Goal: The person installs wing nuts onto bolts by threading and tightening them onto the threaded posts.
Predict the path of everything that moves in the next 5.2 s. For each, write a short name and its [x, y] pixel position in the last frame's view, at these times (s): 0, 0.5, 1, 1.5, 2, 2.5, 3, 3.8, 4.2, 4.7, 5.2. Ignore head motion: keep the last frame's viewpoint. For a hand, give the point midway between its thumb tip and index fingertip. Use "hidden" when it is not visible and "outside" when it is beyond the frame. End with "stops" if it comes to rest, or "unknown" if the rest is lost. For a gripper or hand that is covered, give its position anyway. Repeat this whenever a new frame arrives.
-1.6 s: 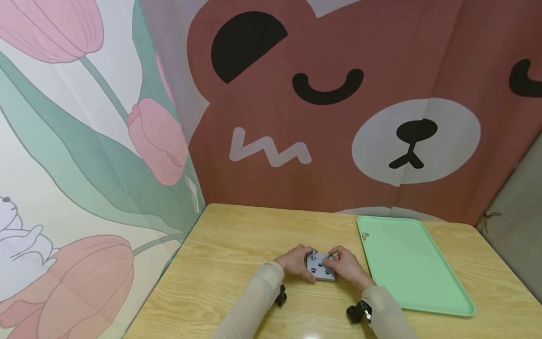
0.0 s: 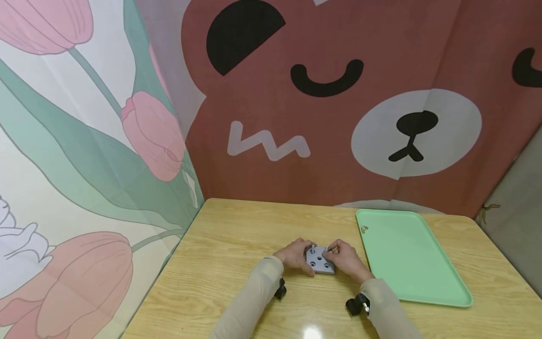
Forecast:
metal wing nut: [328, 250] [328, 249] [328, 250] [328, 251] [326, 251] [327, 252] [326, 251] [325, 254] [323, 260] [322, 261] [319, 264]
metal wing nut: [365, 229] [365, 229] [365, 229] [365, 229] [365, 229] [365, 229] [365, 229] [373, 239] [372, 240] [373, 242] [360, 235]
right hand: [330, 253] [330, 253] [330, 251] [332, 252] [359, 237] [375, 230] [368, 231] [371, 243] [375, 244] [376, 244] [358, 237]

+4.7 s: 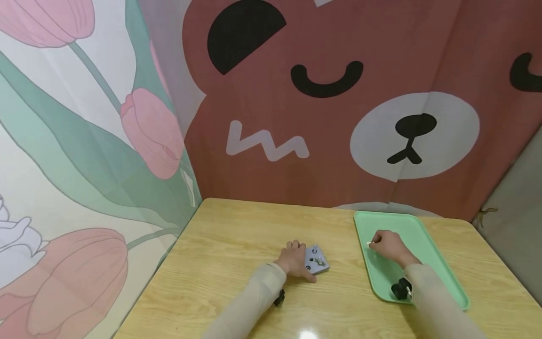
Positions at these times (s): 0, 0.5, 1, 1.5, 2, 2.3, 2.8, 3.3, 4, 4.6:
metal wing nut: [371, 244] [358, 236] [340, 247] [332, 249] [324, 246] stops
right hand: [374, 246] [356, 239] [338, 248] [330, 249] [325, 247] stops

